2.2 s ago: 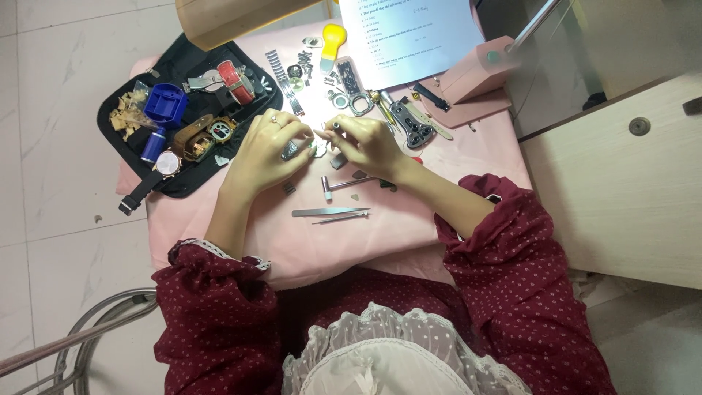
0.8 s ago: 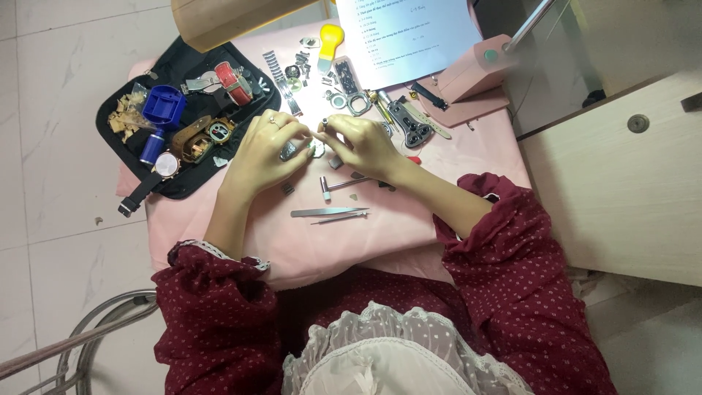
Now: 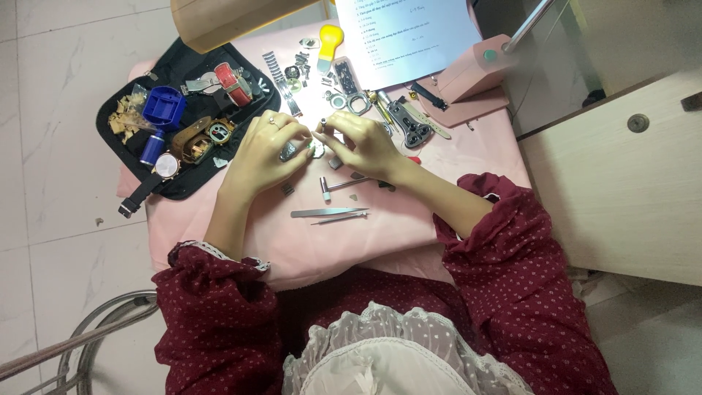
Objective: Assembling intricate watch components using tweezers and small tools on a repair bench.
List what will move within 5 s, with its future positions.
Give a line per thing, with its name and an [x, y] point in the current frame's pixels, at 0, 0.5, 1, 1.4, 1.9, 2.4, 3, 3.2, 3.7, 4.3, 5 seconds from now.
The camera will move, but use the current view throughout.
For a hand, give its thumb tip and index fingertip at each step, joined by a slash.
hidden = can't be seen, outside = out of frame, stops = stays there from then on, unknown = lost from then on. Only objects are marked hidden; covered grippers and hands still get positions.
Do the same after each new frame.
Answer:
right hand: [317, 135]/[323, 134] [320, 136]/[325, 135] [321, 136]/[323, 135] [321, 137]/[326, 137] [320, 136]/[322, 133] [316, 135]/[310, 125] [318, 135]/[304, 110] [319, 134]/[302, 111] [320, 136]/[304, 116] [319, 134]/[304, 118] [318, 135]/[300, 120]

